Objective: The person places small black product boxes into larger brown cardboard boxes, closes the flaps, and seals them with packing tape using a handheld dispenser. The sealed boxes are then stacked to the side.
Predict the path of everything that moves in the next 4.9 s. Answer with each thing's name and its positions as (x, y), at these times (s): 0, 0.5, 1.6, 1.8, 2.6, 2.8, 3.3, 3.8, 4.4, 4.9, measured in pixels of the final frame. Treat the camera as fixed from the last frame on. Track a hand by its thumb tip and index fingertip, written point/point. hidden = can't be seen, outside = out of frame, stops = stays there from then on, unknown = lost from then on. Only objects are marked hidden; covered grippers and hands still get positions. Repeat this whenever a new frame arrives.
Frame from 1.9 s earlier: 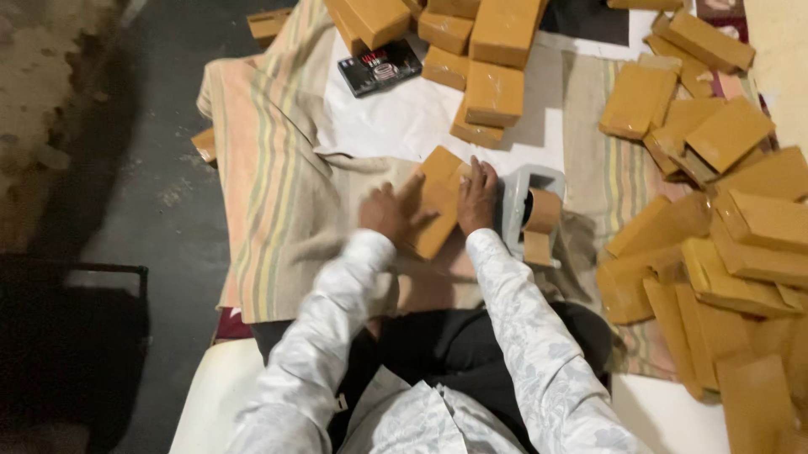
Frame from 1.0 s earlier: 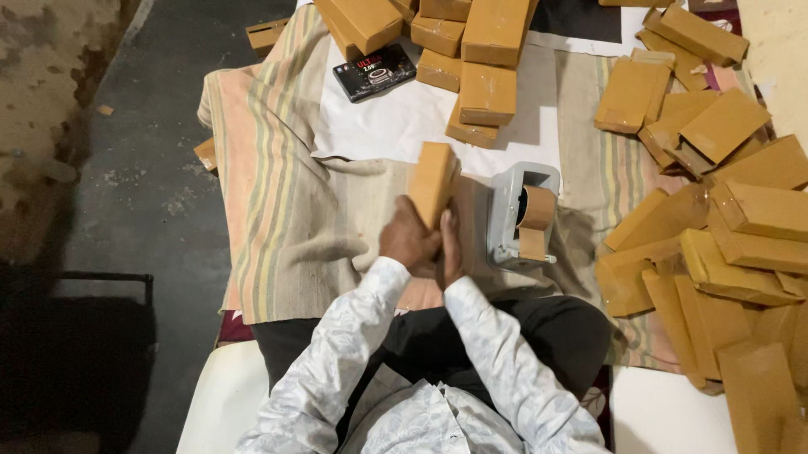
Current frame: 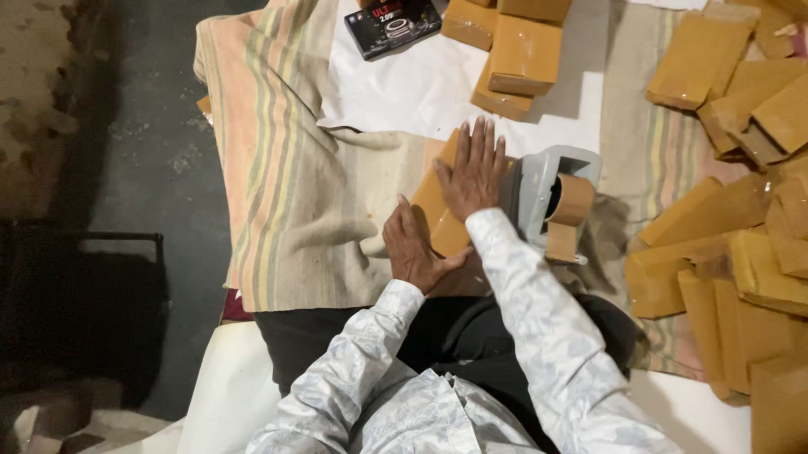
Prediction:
brown cardboard box: (452, 195) (460, 184) (451, 205) (446, 195) (447, 190) (443, 190) (451, 191) (437, 191) (450, 220) (456, 202)
left hand: (469, 252)/(398, 200) (451, 246)/(394, 207) (391, 189)/(379, 195) (398, 181)/(383, 159) (495, 170)/(482, 135) (520, 173)/(510, 141) (412, 151)/(401, 133) (407, 151)/(400, 159) (415, 159)/(406, 160) (371, 172)/(359, 157)
right hand: (436, 161)/(468, 124) (412, 226)/(443, 182) (491, 238)/(505, 214) (498, 198)/(504, 180) (505, 197)/(509, 184) (509, 197)/(515, 186) (478, 187)/(501, 160) (438, 155)/(449, 159) (476, 224)/(517, 198) (503, 236)/(499, 218)

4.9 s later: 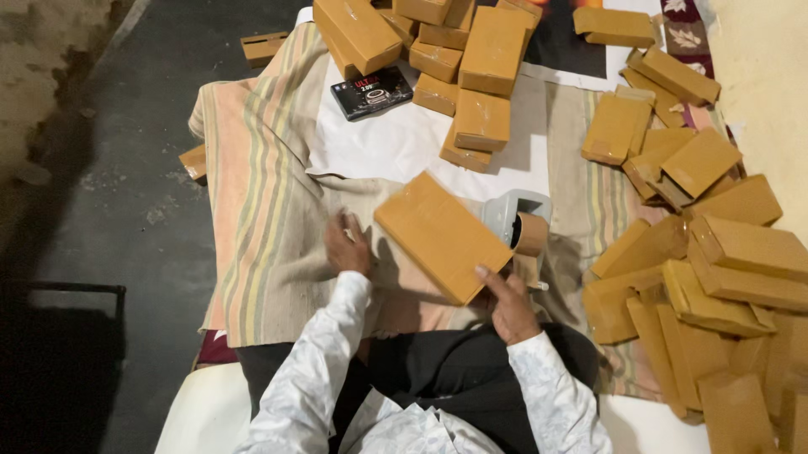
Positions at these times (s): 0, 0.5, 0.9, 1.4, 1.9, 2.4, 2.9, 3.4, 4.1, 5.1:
brown cardboard box: (442, 237) (493, 49) (474, 58) hidden hidden hidden hidden hidden hidden hidden
left hand: (359, 218)/(347, 205) (407, 246)/(377, 231) (408, 245)/(378, 231) (409, 265)/(403, 245) (501, 355)/(502, 333) (478, 338)/(479, 336) (430, 325)/(407, 283) (435, 334)/(424, 294) (419, 324)/(423, 301) (430, 323)/(423, 300)
right hand: (481, 269)/(476, 255) (510, 74)/(496, 79) (405, 253)/(404, 253) (539, 300)/(500, 319) (569, 323)/(515, 348) (534, 335)/(486, 337) (457, 334)/(461, 326) (446, 344)/(449, 336) (438, 345)/(442, 345) (442, 340)/(447, 343)

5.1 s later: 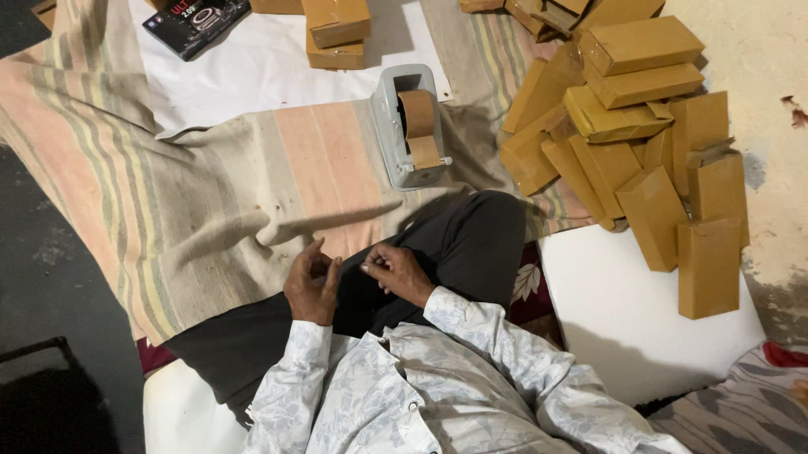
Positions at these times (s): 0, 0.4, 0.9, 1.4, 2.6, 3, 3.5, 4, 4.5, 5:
brown cardboard box: (654, 217) (654, 217) (649, 217) (645, 223) (298, 255) (278, 319) (291, 292) (306, 270) (360, 263) (375, 276)
left hand: (337, 258)/(319, 238) (325, 265)/(323, 241) (334, 267)/(338, 250) (323, 271)/(325, 257) (286, 247)/(266, 251) (358, 279)/(330, 248) (376, 293)/(341, 278) (299, 263)/(260, 241) (359, 293)/(336, 275) (389, 301)/(345, 241)
right hand: (363, 268)/(370, 269) (538, 207)/(556, 186) (618, 225)/(656, 197) (612, 225)/(691, 183) (392, 248)/(387, 244) (368, 279)/(349, 245) (404, 241)/(384, 227) (419, 270)/(405, 224) (444, 238)/(437, 224) (444, 235)/(428, 230)

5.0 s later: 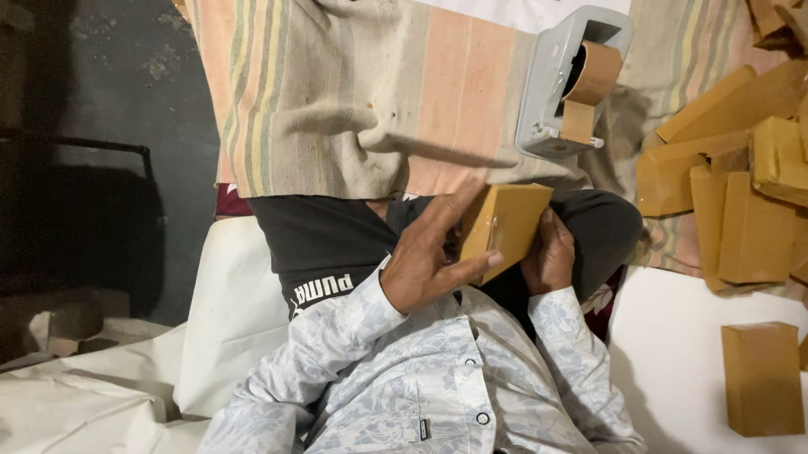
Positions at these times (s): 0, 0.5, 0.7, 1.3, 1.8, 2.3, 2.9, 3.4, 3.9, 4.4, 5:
brown cardboard box: (505, 230) (487, 238) (483, 239) (493, 242) (476, 232) (455, 234) (455, 214) (449, 213) (433, 201) (417, 192) (416, 191)
left hand: (495, 259)/(480, 175) (442, 249)/(450, 196) (442, 254)/(448, 202) (416, 253)/(422, 215) (427, 243)/(391, 183) (440, 226)/(442, 208) (435, 176)/(418, 169) (436, 214)/(441, 163) (429, 210)/(420, 156) (389, 183)/(397, 141) outside
right hand: (550, 211)/(533, 198) (536, 218)/(536, 194) (535, 218)/(537, 193) (558, 226)/(566, 198) (548, 228)/(555, 200) (483, 247)/(500, 209) (468, 211)/(485, 185) (493, 196)/(475, 167) (484, 196)/(464, 167) (464, 176)/(454, 153) (466, 160)/(459, 148)

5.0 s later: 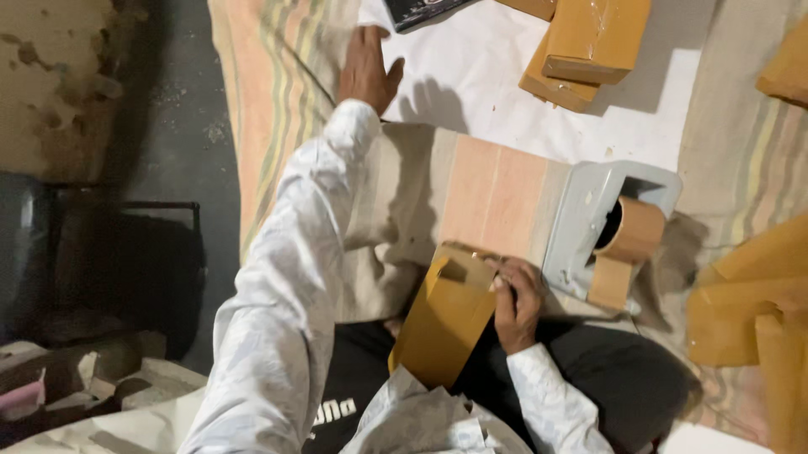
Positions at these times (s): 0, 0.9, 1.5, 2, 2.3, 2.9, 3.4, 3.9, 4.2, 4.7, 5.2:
brown cardboard box: (444, 318) (441, 318) (449, 337) (443, 384) (442, 389) (442, 386) (440, 389) (440, 383) (443, 375) (445, 369) (445, 357)
black smart watch box: (423, 10) (420, 41) (411, 234) (510, 278) (519, 303) (570, 303) (549, 307) (488, 295) (482, 345) (464, 338) (462, 324)
left hand: (399, 64)/(385, 36) (397, 93)/(394, 94) (426, 274)/(435, 255) (454, 314)/(432, 286) (459, 358)/(448, 303) (418, 381)/(435, 348) (418, 356)/(434, 343) (444, 364)/(424, 324) (442, 342)/(426, 318) (438, 337)/(442, 312) (440, 334)/(441, 310)
right hand: (502, 278)/(494, 264) (490, 272)/(482, 259) (500, 271)/(497, 260) (499, 322)/(494, 317) (506, 316)/(495, 311) (555, 319)/(533, 305) (541, 328)/(529, 308) (486, 333)/(495, 314) (492, 348)/(518, 313) (477, 340)/(483, 319) (475, 333)/(488, 299)

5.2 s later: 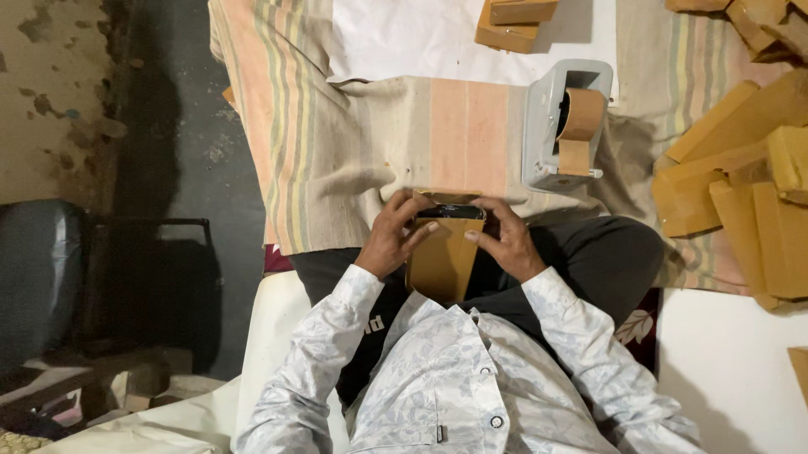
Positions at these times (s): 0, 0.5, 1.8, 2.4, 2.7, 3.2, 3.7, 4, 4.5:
brown cardboard box: (444, 255) (445, 255) (446, 256) (451, 255) (450, 255) (451, 255) (465, 248) (502, 243) (497, 245)
left hand: (435, 226)/(432, 205) (435, 227)/(430, 204) (454, 224)/(445, 195) (460, 224)/(466, 203) (453, 221)/(465, 208) (454, 223)/(461, 207) (474, 221)/(480, 201) (530, 208)/(544, 188) (532, 206)/(549, 187)
right hand: (469, 238)/(474, 206) (465, 230)/(466, 213) (470, 219)/(467, 207) (490, 210)/(466, 200) (473, 222)/(464, 207) (475, 225)/(469, 201) (523, 216)/(526, 202) (588, 148)/(595, 158) (571, 138)/(580, 158)

